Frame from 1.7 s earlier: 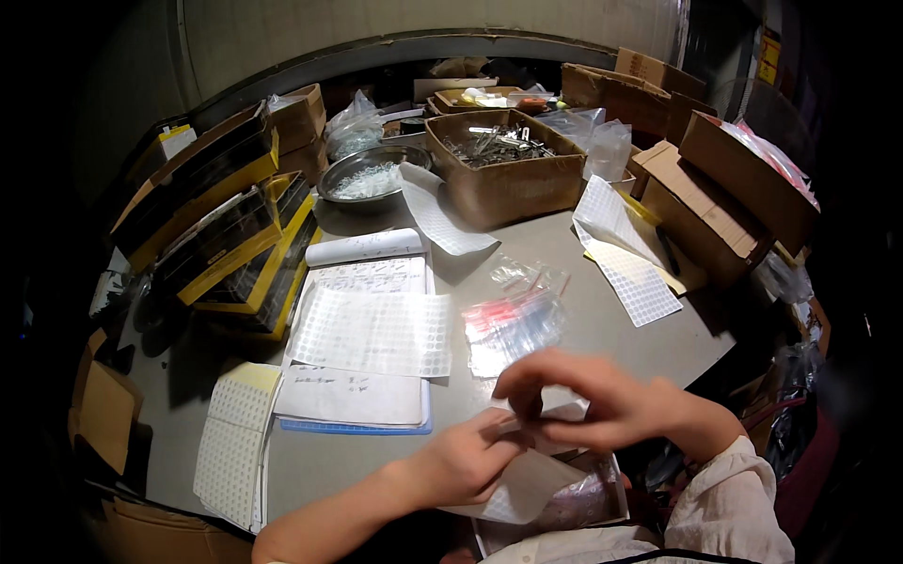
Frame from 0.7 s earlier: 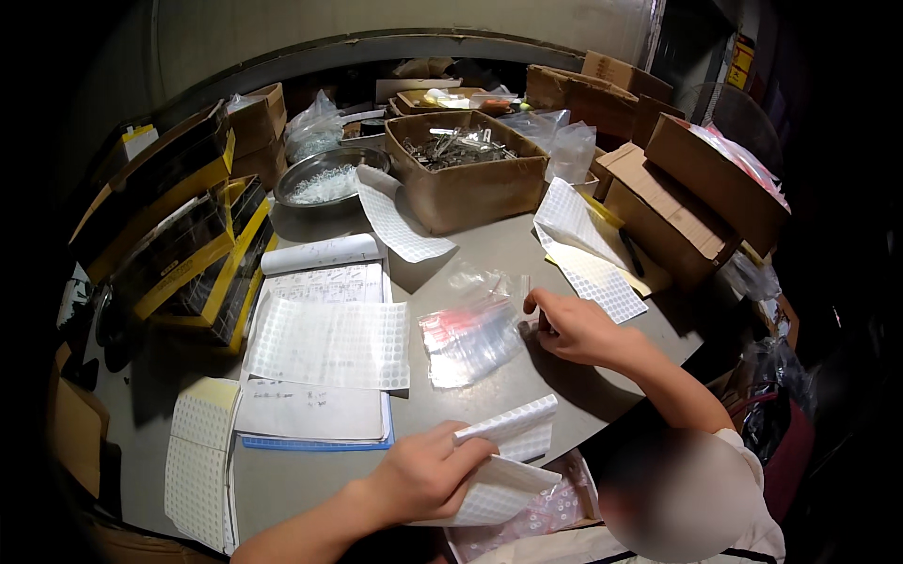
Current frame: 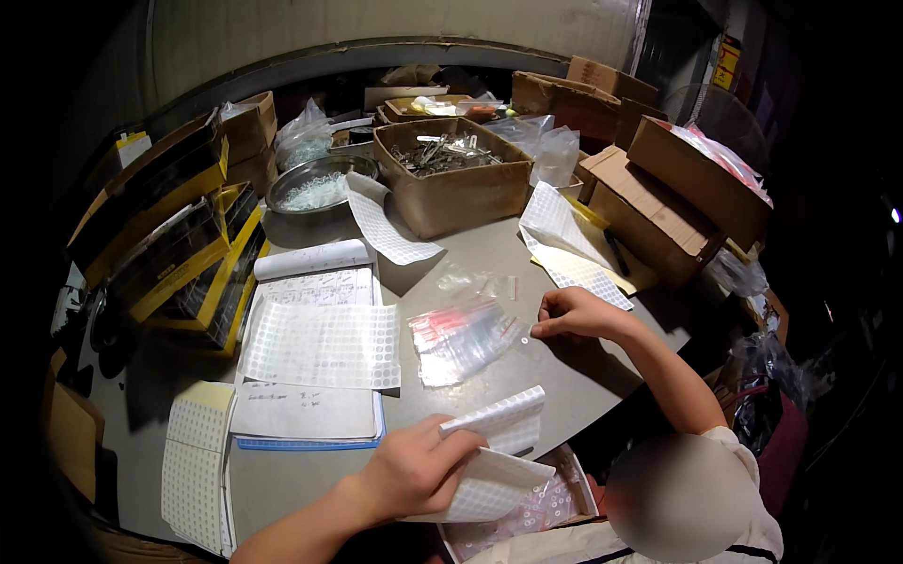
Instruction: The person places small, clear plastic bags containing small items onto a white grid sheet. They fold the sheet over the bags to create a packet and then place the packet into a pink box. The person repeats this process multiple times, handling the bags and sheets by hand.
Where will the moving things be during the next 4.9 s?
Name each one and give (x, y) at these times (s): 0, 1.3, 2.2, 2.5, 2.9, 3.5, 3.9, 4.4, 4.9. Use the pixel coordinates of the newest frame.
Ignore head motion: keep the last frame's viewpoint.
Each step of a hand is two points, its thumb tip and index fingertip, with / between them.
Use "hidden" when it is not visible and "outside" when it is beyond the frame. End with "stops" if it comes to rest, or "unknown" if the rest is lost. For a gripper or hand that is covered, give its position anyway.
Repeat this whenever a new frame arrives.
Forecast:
white sheet of round stickers: (490, 460) (430, 389) (441, 414) (440, 422) (438, 425) (433, 404) (433, 393) (430, 383) (442, 406)
left hand: (458, 459)/(476, 447) (390, 358)/(397, 354) (415, 395)/(416, 380) (414, 392)/(416, 377) (402, 388)/(410, 386) (396, 381)/(402, 374) (405, 404)/(411, 384) (405, 399)/(411, 376) (408, 411)/(421, 386)
right hand: (535, 331)/(547, 327) (453, 369)/(446, 341) (457, 385)/(447, 379) (458, 387)/(444, 384) (457, 389)/(441, 383) (460, 369)/(459, 376) (456, 355)/(441, 346) (463, 356)/(443, 322) (471, 358)/(441, 350)

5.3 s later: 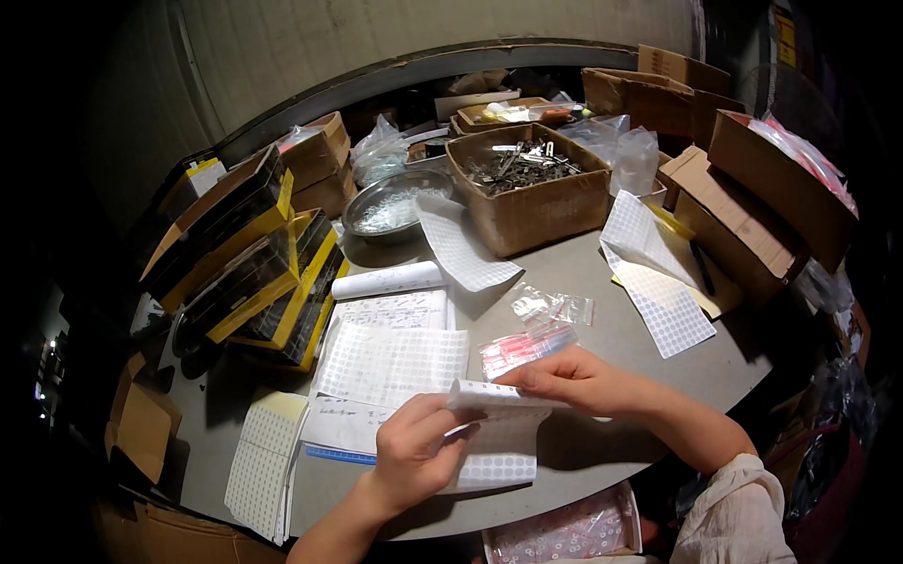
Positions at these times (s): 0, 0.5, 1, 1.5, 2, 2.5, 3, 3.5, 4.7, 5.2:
white sheet of round stickers: (499, 437) (504, 437) (503, 456) (493, 437) (495, 434) (479, 426) (495, 438) (508, 448) (526, 499) (524, 494)
left hand: (462, 433)/(477, 413) (472, 442)/(483, 425) (476, 451)/(491, 434) (460, 437)/(471, 415) (465, 431)/(475, 413) (452, 410)/(455, 397) (455, 440)/(483, 415) (472, 456)/(510, 442) (518, 480)/(527, 463) (516, 476)/(524, 461)
right hand: (523, 382)/(496, 390) (520, 402)/(511, 390) (513, 420)/(524, 406) (519, 407)/(522, 397) (526, 391)/(521, 390) (537, 374)/(527, 352) (557, 381)/(543, 365) (555, 413)/(544, 402) (604, 351)/(621, 341) (592, 345)/(598, 327)

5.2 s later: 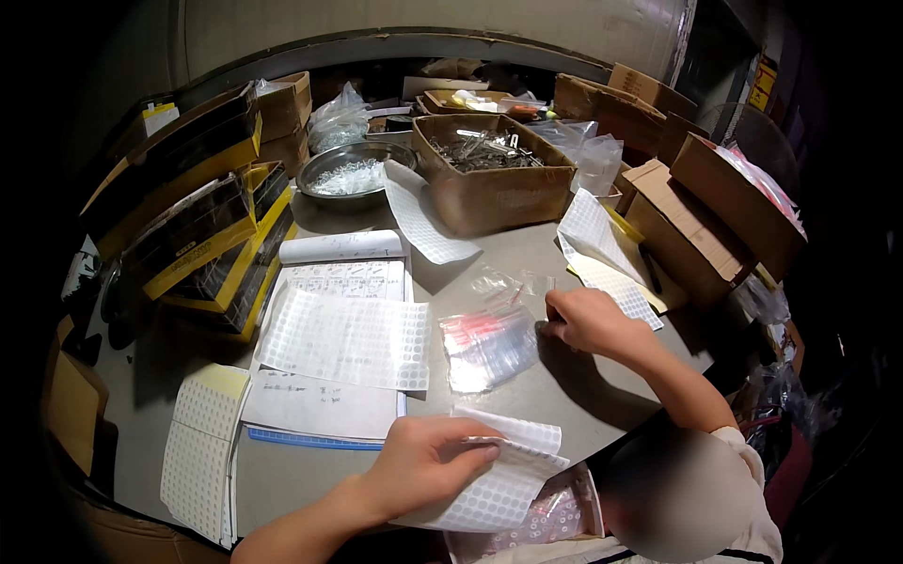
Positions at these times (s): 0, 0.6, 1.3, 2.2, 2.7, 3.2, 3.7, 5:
white sheet of round stickers: (501, 472) (500, 466) (483, 468) (484, 470) (487, 464) (482, 465) (484, 459) (488, 445)
small clear zip bag: (543, 324) (527, 305) (591, 370) (591, 370) (591, 370) (591, 370) (591, 370) hidden
left hand: (493, 454)/(497, 438) (487, 443)/(490, 426) (470, 431)/(467, 424) (470, 435)/(468, 427) (475, 431)/(471, 423) (471, 422)/(466, 420) (468, 419)/(468, 408) (457, 420)/(459, 410)
right hand: (546, 329)/(552, 313) (530, 310)/(528, 289) (525, 431)/(521, 415) (584, 352)/(594, 337) (574, 331)/(586, 319) (542, 436)/(540, 416) (548, 320)/(549, 312) (597, 441)/(583, 444)

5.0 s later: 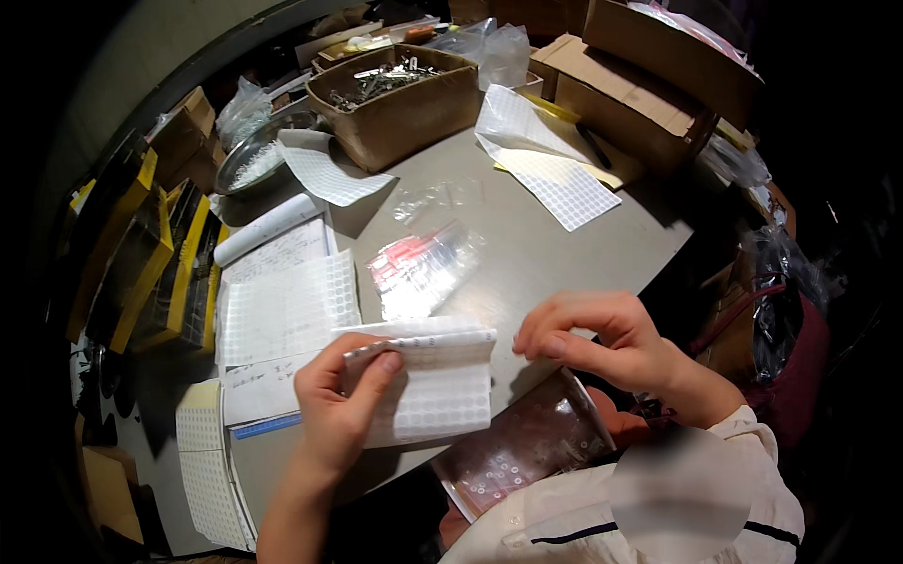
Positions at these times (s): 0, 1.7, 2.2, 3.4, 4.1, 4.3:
white sheet of round stickers: (435, 381) (444, 402) (452, 396) (462, 412) (458, 413) (456, 401)
left hand: (393, 362)/(393, 351) (422, 367)/(425, 357) (421, 361)/(424, 347) (424, 405)/(441, 386) (420, 400)/(434, 377) (411, 396)/(428, 370)
right hand: (551, 350)/(536, 356) (496, 237)/(509, 217) (495, 235)/(495, 215) (452, 343)/(441, 335) (453, 365)/(439, 342) (468, 353)/(453, 328)

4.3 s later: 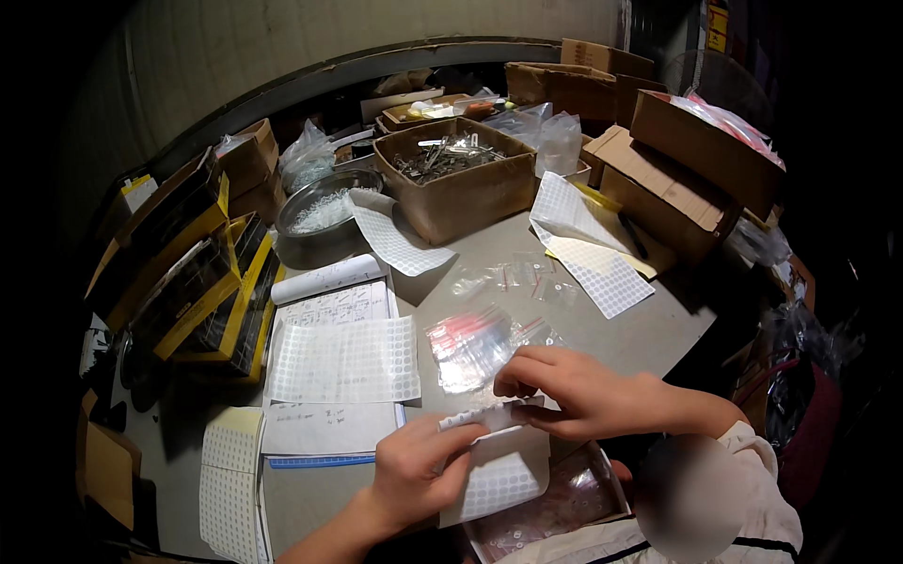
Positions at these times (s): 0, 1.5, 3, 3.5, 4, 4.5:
white sheet of round stickers: (501, 460) (502, 461) (500, 451) (472, 428) (462, 427) (482, 443)
small clear zip bag: (556, 290) (562, 292) (556, 279) (545, 316) (538, 385) hidden
left hand: (458, 452)/(479, 431) (471, 443)/(473, 428) (465, 432)/(465, 418) (425, 408)/(428, 393) (414, 405)/(418, 391) (436, 418)/(438, 406)
right hand: (517, 420)/(506, 398) (562, 290)/(558, 279) (556, 272)/(555, 242) (565, 388)/(553, 341) (567, 416)/(548, 396) (547, 418)/(544, 392)

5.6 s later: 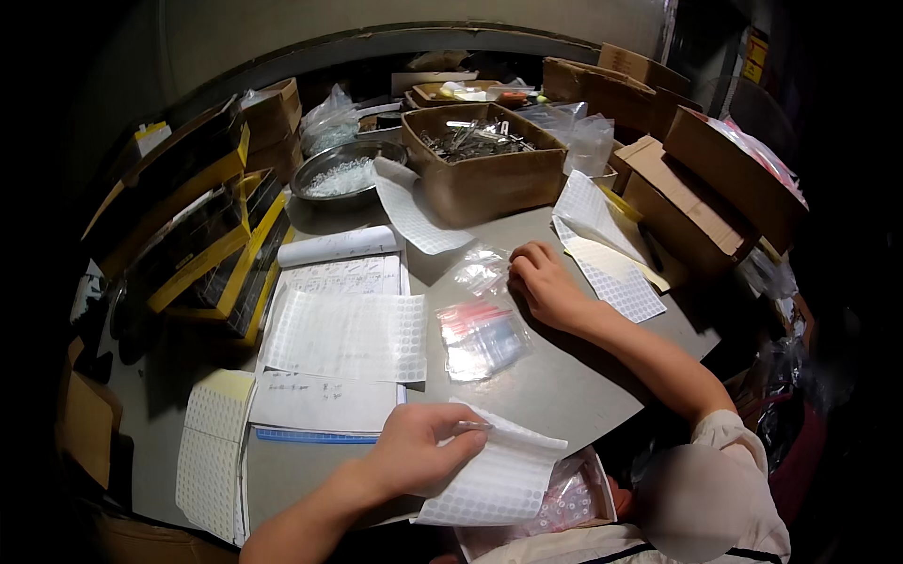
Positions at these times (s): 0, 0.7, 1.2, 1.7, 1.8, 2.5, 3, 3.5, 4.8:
white sheet of round stickers: (497, 470) (494, 472) (506, 463) (510, 466) (511, 464) (501, 479) (507, 457) (505, 459) (496, 437)
small clear zip bag: (516, 276) (532, 316) (532, 316) (523, 311) (526, 313) (538, 339) (538, 339) (532, 338) (531, 346)
small clear zip bag: hidden (528, 267) (528, 267) (531, 268) (531, 271) (544, 305) (544, 305) (544, 305) (560, 309)
left hand: (481, 440)/(478, 430) (480, 436)/(482, 422) (481, 436)/(487, 427) (484, 444)/(491, 430) (480, 447)/(492, 429) (474, 453)/(493, 437) (481, 445)/(487, 432) (483, 445)/(486, 434) (462, 422)/(466, 411)
right hand: (512, 285)/(514, 273) (507, 438)/(493, 414) (543, 326)/(545, 316) (515, 327)/(518, 317) (518, 326)/(521, 310) (508, 432)/(505, 412) (527, 392)/(520, 379) (536, 343)/(538, 332) (536, 325)/(544, 293)

